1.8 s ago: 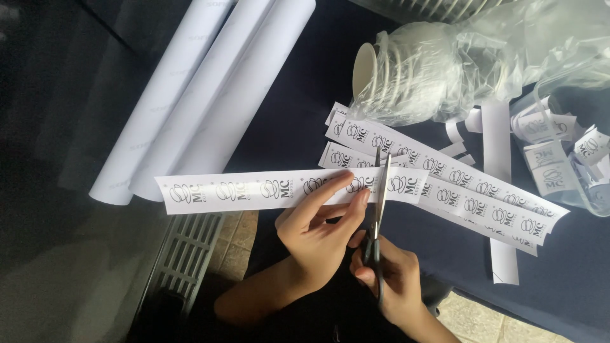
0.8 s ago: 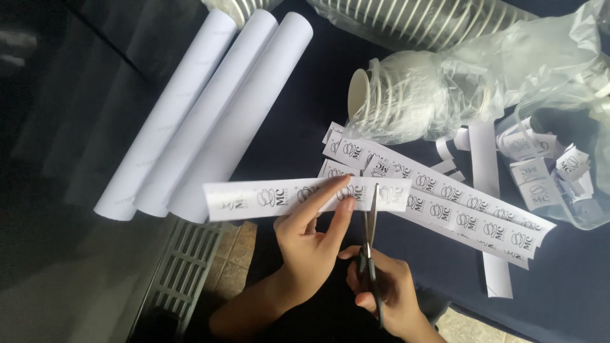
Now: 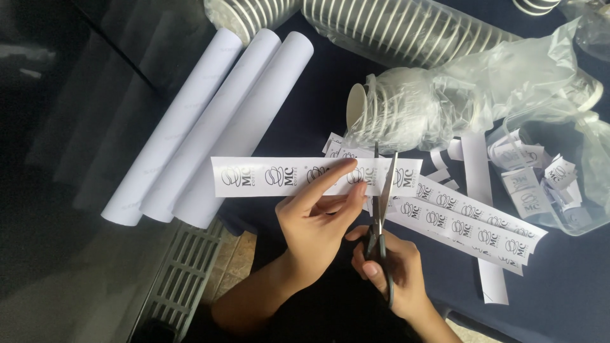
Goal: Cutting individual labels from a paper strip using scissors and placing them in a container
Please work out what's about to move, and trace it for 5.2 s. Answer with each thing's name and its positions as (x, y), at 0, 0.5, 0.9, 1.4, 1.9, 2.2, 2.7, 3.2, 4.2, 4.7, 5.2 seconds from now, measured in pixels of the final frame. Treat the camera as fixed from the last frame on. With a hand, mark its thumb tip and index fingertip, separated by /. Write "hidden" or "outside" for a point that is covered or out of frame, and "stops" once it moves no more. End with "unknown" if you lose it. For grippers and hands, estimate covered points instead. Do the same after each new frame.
black-handled scissors: (378, 229) (376, 229) (376, 230) (375, 230) (374, 226) (376, 223) (372, 239) (373, 232) (372, 229) (374, 245) (370, 237)
short MC label strip: (316, 176) (315, 182) (314, 184) (313, 183) (312, 182) (294, 182) (323, 170) (336, 183) (333, 179) (320, 168) (347, 182)
left hand: (364, 186)/(351, 164) (362, 189)/(351, 171) (362, 190)/(349, 170) (360, 189)/(347, 170) (361, 187)/(348, 168) (359, 185)/(346, 166) (353, 183)/(342, 159) (360, 190)/(348, 168) (363, 190)/(350, 170) (335, 181)/(326, 154) (360, 194)/(353, 172)
right hand: (366, 263)/(349, 241) (363, 263)/(349, 242) (362, 262)/(349, 242) (360, 258)/(349, 245) (357, 248)/(352, 249) (357, 240)/(356, 251) (356, 264)/(342, 249) (356, 255)/(343, 245) (353, 244)/(348, 255) (357, 270)/(340, 257) (352, 263)/(342, 248)

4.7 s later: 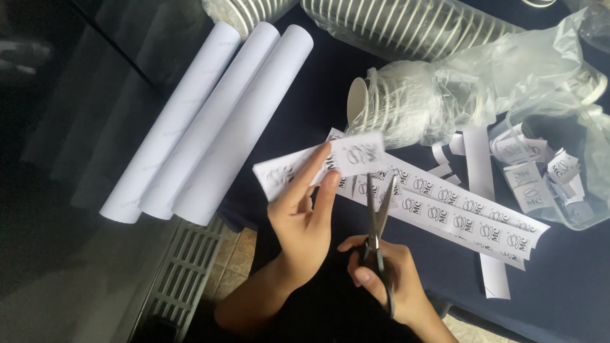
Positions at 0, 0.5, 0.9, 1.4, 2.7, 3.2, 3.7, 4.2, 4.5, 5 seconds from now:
black-handled scissors: (375, 242) (370, 234) (372, 231) (372, 228) (386, 236) (367, 237) (372, 232) (371, 230) (370, 229) (367, 224)
short MC label strip: (319, 164) (347, 179) (353, 180) (353, 179) (351, 165) (364, 170) (373, 183) (373, 184) (372, 184) (364, 179)
left hand: (335, 177)/(325, 150) (360, 191)/(353, 168) (362, 192)/(356, 176) (362, 191)/(355, 173) (335, 179)/(346, 152) (355, 184)/(342, 166) (362, 196)/(352, 178) (362, 197)/(353, 181) (361, 195)/(351, 180) (358, 192)/(348, 177)
right hand: (358, 267)/(340, 254) (353, 260)/(342, 245) (353, 253)/(341, 241) (352, 245)/(346, 249) (364, 249)/(356, 251) (346, 258)/(343, 254) (352, 251)/(348, 252) (352, 249)/(348, 256) (351, 245)/(346, 252) (347, 240)/(342, 248)

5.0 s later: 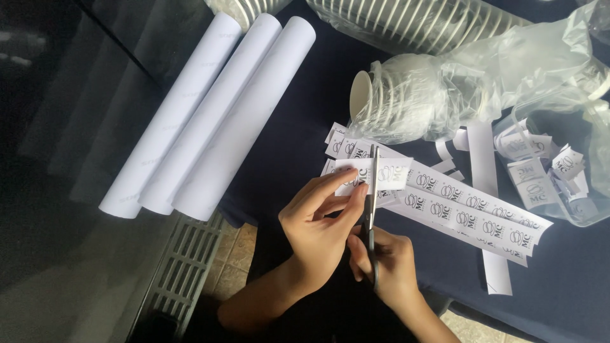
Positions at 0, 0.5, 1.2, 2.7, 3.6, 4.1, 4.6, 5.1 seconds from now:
short MC label strip: (370, 175) (311, 161) (311, 154) (343, 150) hidden hidden hidden hidden
left hand: (363, 188)/(354, 173) (314, 169)/(310, 156) (313, 158)/(315, 145) (335, 150)/(346, 143) (336, 159)/(336, 137) (328, 155)/(318, 128) (341, 157)/(347, 154) (329, 157)/(314, 131)
right hand: (351, 237)/(345, 245) (379, 252)/(390, 222) (349, 187)/(342, 177) (364, 175)/(361, 168) (384, 200)/(375, 171) (399, 177)/(392, 171) (385, 173)/(377, 169) (368, 167)/(367, 142)

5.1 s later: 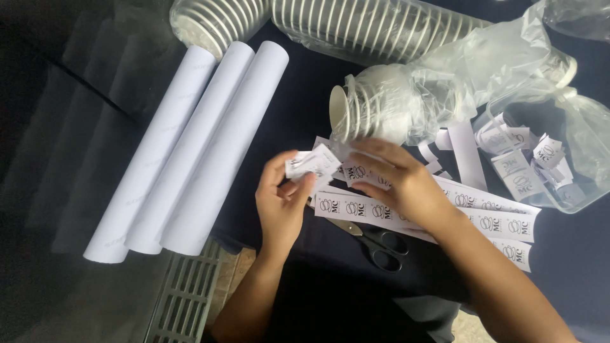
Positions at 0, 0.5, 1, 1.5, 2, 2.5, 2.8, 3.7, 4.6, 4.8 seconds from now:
black-handled scissors: (363, 235) (363, 235) (363, 235) (363, 235) (363, 235) (363, 235) (363, 235) (508, 267) (387, 244) (395, 243)
bunch of cut MC labels: (314, 166) (302, 169) (334, 186) (461, 166) (569, 166) stops
long MC label strip: (410, 222) (410, 222) (410, 222) (410, 222) (410, 222) (410, 222) (410, 222) (423, 237) (322, 181) (326, 187)
long MC label strip: (448, 213) (448, 213) (448, 213) (448, 213) (448, 213) (444, 187) (414, 179) (408, 191) stops
left hand: (312, 176)/(294, 151) (304, 175)/(292, 155) (333, 187)/(323, 162) (386, 190)/(385, 157) (362, 203)/(371, 171) (346, 198)/(357, 164) (316, 194)/(320, 164) (332, 205)/(336, 208) (351, 227)/(349, 195) (363, 226)/(373, 205)
right hand: (351, 182)/(347, 158) (358, 190)/(353, 192) (359, 187)/(341, 174) (440, 176)/(463, 117) (581, 170)/outside (371, 263)/(362, 244) (396, 262)/(383, 229) (523, 310)/(521, 270) (394, 261)/(393, 238) (405, 266)/(405, 235)

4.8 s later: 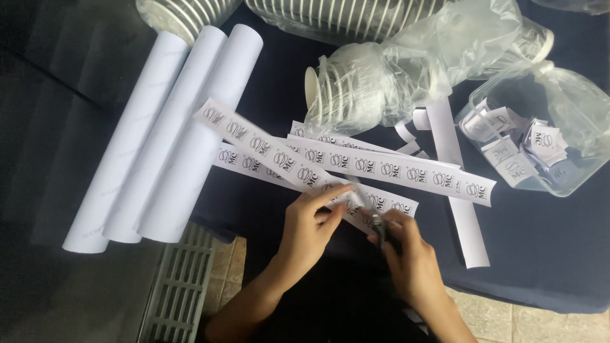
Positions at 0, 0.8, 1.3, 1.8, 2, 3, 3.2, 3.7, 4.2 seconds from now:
black-handled scissors: (377, 224) (375, 244) (368, 238) (370, 241) (368, 239) (366, 241) (366, 240) (366, 235) (353, 251)
long MC label strip: (294, 168) (265, 186) (265, 198) (263, 203) (262, 204) (265, 203) (265, 202) (248, 194) (246, 201)
left hand: (343, 208)/(352, 186) (346, 185)/(327, 162) (342, 202)/(328, 179) (341, 204)/(330, 182) (341, 205)/(328, 183) (341, 206)/(329, 183) (341, 204)/(327, 181) (340, 196)/(320, 166) (328, 192)/(317, 176)
right hand: (388, 246)/(388, 216) (376, 292)/(349, 249) (368, 283)/(345, 235) (370, 287)/(345, 235) (369, 287)/(345, 236) (366, 285)/(343, 240) (364, 279)/(345, 246) (354, 266)/(350, 249) (358, 296)/(330, 257)

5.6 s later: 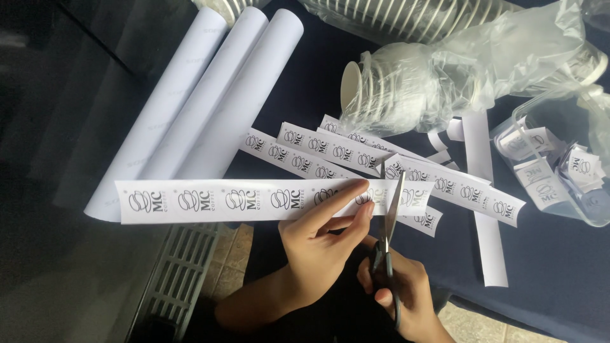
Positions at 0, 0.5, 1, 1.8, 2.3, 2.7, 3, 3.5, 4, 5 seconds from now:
black-handled scissors: (386, 248) (386, 247) (382, 246) (373, 255) (379, 251) (378, 252) (375, 249) (374, 244) stops
long MC label strip: (274, 200) (277, 199) (276, 197) (267, 192) (290, 200) (289, 202) (289, 201) (291, 192) (288, 168) (316, 189)
left hand: (368, 201)/(362, 185) (369, 202)/(361, 185) (368, 200)/(360, 180) (350, 188)/(344, 161) (366, 195)/(351, 175) (366, 196)/(353, 178) (364, 194)/(350, 176) (365, 188)/(352, 169) (339, 178)/(328, 152) (368, 197)/(357, 176)
right hand: (383, 294)/(360, 283) (382, 295)/(369, 291) (373, 284)/(357, 268) (373, 303)/(339, 247) (376, 297)/(348, 239) (375, 295)/(362, 294) (372, 290)/(346, 270) (363, 278)/(348, 258) (377, 289)/(343, 245) (374, 283)/(369, 286)

